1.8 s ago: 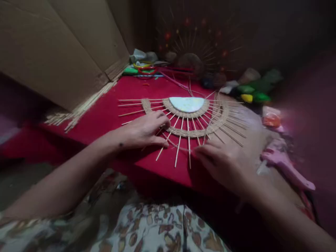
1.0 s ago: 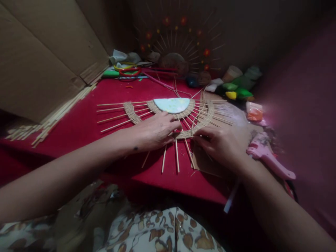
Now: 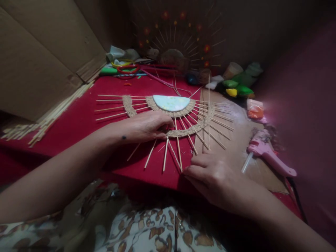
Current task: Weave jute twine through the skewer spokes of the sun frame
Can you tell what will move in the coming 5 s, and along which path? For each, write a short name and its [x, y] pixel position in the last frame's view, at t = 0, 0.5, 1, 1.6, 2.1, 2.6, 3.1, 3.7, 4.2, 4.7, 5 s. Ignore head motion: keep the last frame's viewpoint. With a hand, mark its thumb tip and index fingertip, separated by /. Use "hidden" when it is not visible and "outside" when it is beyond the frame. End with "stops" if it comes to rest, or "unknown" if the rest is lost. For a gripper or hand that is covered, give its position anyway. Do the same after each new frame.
jute twine strand: [177, 162] [196, 136] [184, 137] [185, 137] [183, 160] [183, 164] [201, 132] [195, 133] [195, 134] [196, 156] [195, 161]
left hand: [168, 135]/[169, 132] [162, 136]/[167, 133] [149, 131]/[155, 132] [168, 138]/[168, 136] [168, 135]/[169, 133] [168, 136]/[170, 134] [162, 138]/[167, 135] [178, 133]/[176, 130] [178, 138]/[182, 131] stops
right hand: [189, 172]/[190, 182] [205, 135]/[203, 142] [191, 137]/[187, 140] [191, 137]/[187, 139] [193, 167]/[191, 175] [198, 175]/[208, 186] [206, 135]/[205, 139] [200, 138]/[197, 139] [201, 138]/[197, 141] [208, 164]/[205, 170] [209, 173]/[215, 183]

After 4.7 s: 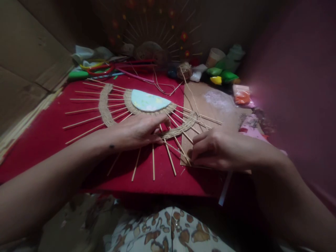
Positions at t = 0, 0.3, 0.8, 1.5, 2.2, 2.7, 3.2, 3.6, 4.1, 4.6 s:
semicircular skewer sun frame: [150, 113] [149, 113] [149, 113] [145, 113] [145, 113] [144, 113] [142, 111] [144, 113] stops
jute twine strand: [183, 155] [183, 161] [181, 154] [184, 118] [186, 113] [189, 115] [189, 114] [191, 115] [191, 115] [196, 118]
right hand: [196, 162]/[194, 168] [198, 171]/[206, 181] [200, 152]/[206, 161] [187, 128]/[182, 122] [187, 128]/[181, 123] [187, 127]/[179, 124] [187, 127]/[177, 121] [187, 128]/[180, 123] [188, 127]/[182, 124] [201, 135]/[199, 139]

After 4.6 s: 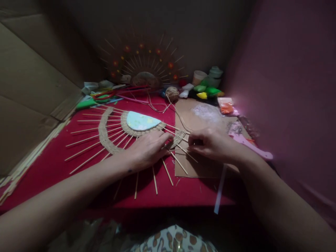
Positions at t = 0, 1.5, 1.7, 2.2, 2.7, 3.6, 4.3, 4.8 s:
jute twine strand: [186, 131] [195, 136] [191, 132] [187, 132] [187, 133] [200, 142] [192, 129] [189, 129]
left hand: [167, 150]/[171, 142] [165, 151]/[168, 143] [165, 151]/[173, 140] [165, 149]/[171, 141] [177, 143]/[177, 129] [178, 140]/[176, 134] [179, 145]/[178, 135] [174, 145]/[175, 136]
right hand: [191, 147]/[190, 150] [203, 136]/[202, 142] [194, 131]/[194, 134] [190, 133]/[190, 134] [189, 133]/[189, 133] [211, 142]/[210, 145] [196, 123]/[194, 125] [194, 125]/[194, 128]

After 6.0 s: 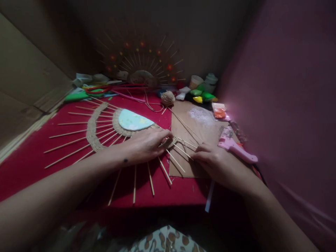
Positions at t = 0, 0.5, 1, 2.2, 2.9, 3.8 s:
jute twine strand: [186, 151] [187, 156] [170, 132] [174, 125] [160, 133] [142, 149]
left hand: [168, 146]/[172, 142] [168, 145]/[171, 141] [172, 146]/[170, 140] [162, 136]/[163, 142] [163, 140]/[161, 145] [145, 176]/[166, 171]
right hand: [198, 158]/[192, 165] [195, 162]/[194, 171] [172, 129]/[171, 133] [183, 139]/[179, 141] [179, 137]/[180, 142] [181, 136]/[178, 137]

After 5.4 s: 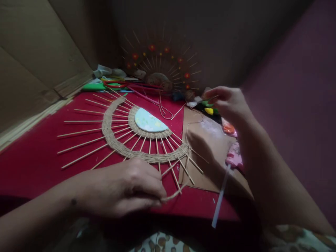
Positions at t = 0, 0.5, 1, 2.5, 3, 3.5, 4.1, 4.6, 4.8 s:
semicircular skewer sun frame: [148, 131] [149, 133] [150, 134] [152, 136] stops
jute twine strand: [172, 196] hidden hidden [172, 215] [169, 206] [153, 164] [148, 154] [150, 148] [149, 149]
right hand: [214, 105]/[204, 98] [181, 157]/[175, 162] [179, 164]/[177, 164] [178, 174]/[181, 174] [181, 176]/[182, 174] [188, 167]/[176, 161] [191, 153]/[184, 145] [188, 137]/[187, 140] [193, 129]/[188, 122]

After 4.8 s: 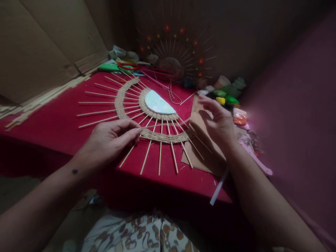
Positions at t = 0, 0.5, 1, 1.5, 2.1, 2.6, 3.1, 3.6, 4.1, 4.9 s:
jute twine strand: [155, 125] [150, 128] [142, 142] [135, 145] [139, 161] [131, 144] [131, 128] [116, 132] [110, 127] [108, 148]
left hand: [141, 130]/[141, 133] [140, 126]/[137, 132] [134, 129]/[133, 134] [130, 148]/[130, 154] [126, 187]/[131, 185] [123, 150]/[123, 152] [126, 121]/[123, 122] [110, 120]/[105, 124] [108, 129]/[106, 133] [93, 151]/[94, 151]
right hand: [201, 112]/[196, 103] [180, 134]/[175, 137] [167, 141]/[159, 142] [150, 141]/[150, 143] [148, 143]/[148, 143] [151, 139]/[148, 143] [154, 138]/[148, 140] [143, 134]/[142, 138] [126, 131]/[127, 134] [126, 130]/[126, 133]

